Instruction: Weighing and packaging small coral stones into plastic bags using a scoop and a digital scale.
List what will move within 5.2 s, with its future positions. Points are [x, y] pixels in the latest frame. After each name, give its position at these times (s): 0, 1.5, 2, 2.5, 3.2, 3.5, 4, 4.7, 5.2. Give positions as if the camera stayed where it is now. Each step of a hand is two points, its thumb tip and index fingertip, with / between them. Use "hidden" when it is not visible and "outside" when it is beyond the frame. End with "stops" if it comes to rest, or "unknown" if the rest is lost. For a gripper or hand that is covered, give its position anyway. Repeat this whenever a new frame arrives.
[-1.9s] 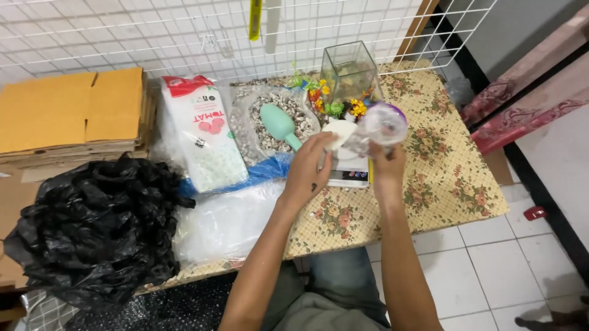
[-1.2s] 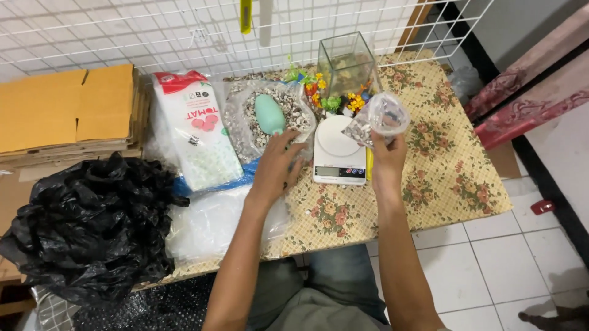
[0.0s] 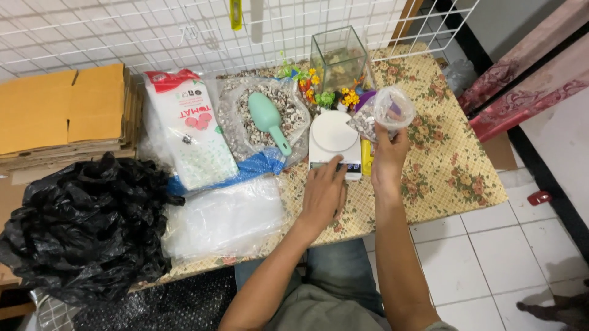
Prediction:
small clear plastic bag of coral stones: [384, 113] [364, 115] [372, 116] [362, 116] [351, 114] [352, 111] [341, 120] stops
left hand: [340, 185]/[346, 167] [331, 186]/[342, 184] [307, 164]/[316, 171] [311, 156]/[320, 147] [304, 133]/[307, 117] [300, 131]/[306, 118] [298, 133]/[305, 121] [275, 132]/[280, 119] [286, 141]/[275, 131]
right hand: [377, 120]/[386, 111] [356, 123]/[369, 112] [365, 125]/[376, 116] [357, 123]/[368, 110] [353, 127]/[356, 113] [354, 117]/[355, 106] [343, 136]/[356, 113] [326, 130]/[325, 120] [363, 124]/[370, 113]

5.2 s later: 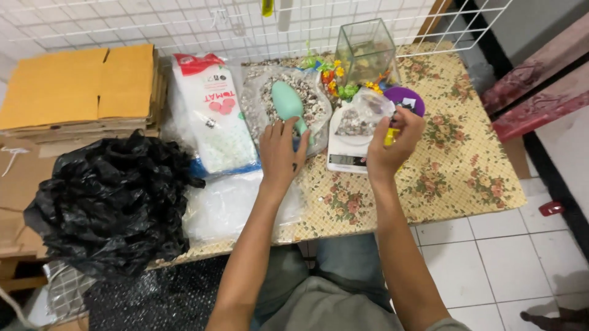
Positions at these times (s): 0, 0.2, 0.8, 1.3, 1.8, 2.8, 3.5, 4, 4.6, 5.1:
small clear plastic bag of coral stones: [364, 114] [364, 114] [364, 114] [364, 114] [353, 119] [319, 90] [309, 95] [318, 93] [310, 98] [310, 98]
mint green plastic scoop: [288, 103] [289, 103] [276, 102] [226, 96] [218, 97] [219, 101] stops
left hand: [308, 131]/[297, 120] [320, 133]/[300, 116] [278, 132]/[277, 111] [230, 126]/[236, 114] [258, 125]/[251, 112] [319, 107]/[308, 105] [308, 110]/[300, 107] [312, 110]/[311, 104] [312, 110]/[305, 101] [314, 110]/[299, 100]
right hand: [387, 117]/[395, 106] [368, 124]/[411, 101] [351, 124]/[402, 92] [352, 125]/[403, 91] [358, 124]/[363, 115] [321, 97]/[353, 69] [310, 102]/[323, 78] [318, 98]/[344, 70] [315, 100]/[326, 75] [317, 98]/[323, 79]

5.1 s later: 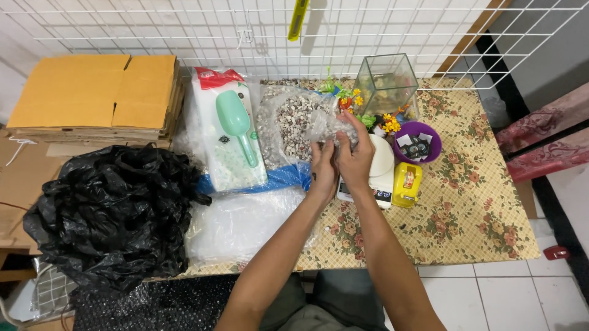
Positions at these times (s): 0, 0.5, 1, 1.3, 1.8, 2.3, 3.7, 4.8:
small clear plastic bag of coral stones: [329, 129] [327, 130] [327, 127] [328, 128] [328, 128] [326, 131] [379, 142] [380, 146]
left hand: [332, 139]/[316, 127] [331, 141]/[320, 129] [336, 139]/[332, 131] [340, 132]/[319, 127] [339, 134]/[326, 131] [340, 147]/[338, 141] [373, 173]/[383, 151] [363, 157]/[362, 125]
right hand: [337, 130]/[345, 111] [335, 130]/[340, 110] [338, 129]/[338, 121] [338, 128]/[338, 125] [339, 128]/[340, 126] [339, 128]/[339, 130] [389, 151]/[398, 133] [413, 158]/[417, 140]

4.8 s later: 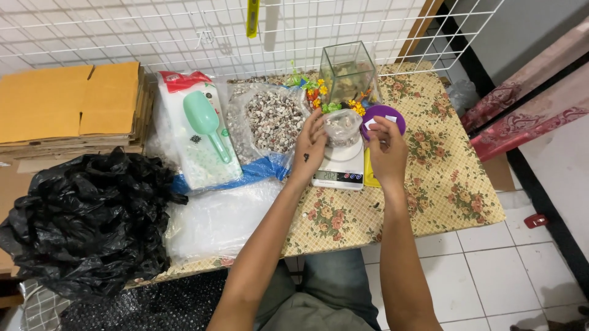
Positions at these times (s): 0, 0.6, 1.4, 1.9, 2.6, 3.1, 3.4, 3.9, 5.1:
small clear plastic bag of coral stones: [341, 128] [351, 128] [346, 130] [346, 130] [346, 130] [346, 130] [347, 130] [342, 136] [356, 138]
mint green plastic scoop: [204, 120] [204, 120] [204, 120] [204, 120] [243, 111] [392, 108] [394, 128] [373, 132] [390, 134]
left hand: [325, 139]/[322, 109] [330, 140]/[339, 108] [294, 139]/[302, 118] [207, 157]/[215, 145] [223, 160]/[232, 156] [302, 137]/[306, 132] [355, 109]/[350, 102] [347, 118]/[346, 119] [355, 116]/[355, 116]
right hand: [374, 137]/[376, 119] [362, 141]/[366, 106] [375, 133]/[372, 115] [241, 150]/[231, 140] [255, 127]/[253, 106] [412, 121]/[424, 113] [417, 129]/[430, 122] [394, 133]/[402, 128] [397, 135]/[400, 129]

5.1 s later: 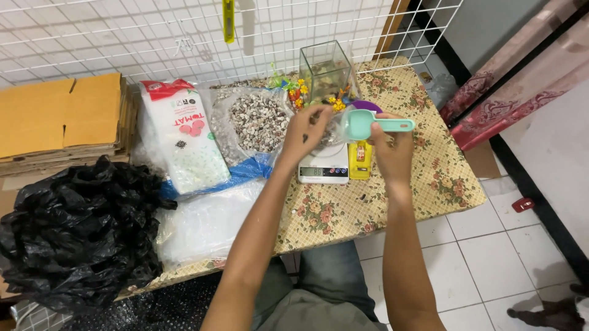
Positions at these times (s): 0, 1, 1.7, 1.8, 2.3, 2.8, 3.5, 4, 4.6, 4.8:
small clear plastic bag of coral stones: [333, 129] [325, 130] [311, 135] [311, 135] [311, 135] [311, 135] [327, 132] [321, 128] [321, 128] [316, 130]
mint green plastic scoop: [368, 125] [349, 130] [362, 115] [331, 115] [317, 115] [386, 133] [349, 136] [344, 129] [361, 129] [377, 126]
left hand: [332, 109]/[334, 110] [322, 149]/[319, 118] [275, 129]/[283, 124] [256, 132]/[272, 134] [252, 133]/[269, 139] [310, 146]/[312, 136] [322, 150]/[319, 118] [318, 148]/[318, 117] [317, 143]/[318, 123] [303, 134]/[307, 122]
right hand: [373, 124]/[376, 119] [365, 131]/[361, 128] [378, 116]/[378, 118] [343, 117]/[342, 116] [328, 125]/[330, 113] [414, 126]/[408, 129] [362, 132]/[360, 131] [359, 130]/[356, 131] [383, 133]/[379, 132] [401, 129]/[398, 127]

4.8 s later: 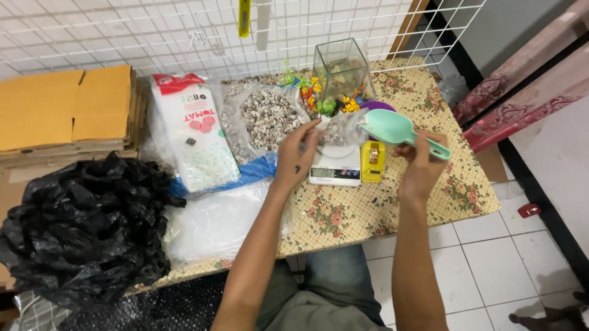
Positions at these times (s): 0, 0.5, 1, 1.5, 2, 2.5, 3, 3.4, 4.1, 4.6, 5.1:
mint green plastic scoop: [397, 130] [346, 113] [355, 111] [387, 135] [357, 137] [384, 135] [381, 123] [394, 133] [351, 140] [359, 136] [400, 130]
left hand: [319, 134]/[323, 122] [280, 137]/[305, 143] [270, 141]/[301, 147] [336, 157]/[331, 114] [344, 149]/[338, 112] [324, 137]/[328, 108] [295, 128]/[291, 107] [326, 145]/[333, 130] [329, 149]/[327, 119] [330, 148]/[328, 121] [296, 136]/[308, 128]
right hand: [421, 133]/[417, 131] [363, 116]/[362, 114] [371, 123]/[371, 114] [415, 131]/[408, 133] [372, 135]/[366, 135] [407, 131]/[397, 134] [419, 124]/[403, 125] [432, 131]/[415, 133] [349, 146]/[348, 145] [387, 141]/[375, 142] [440, 133]/[425, 134]

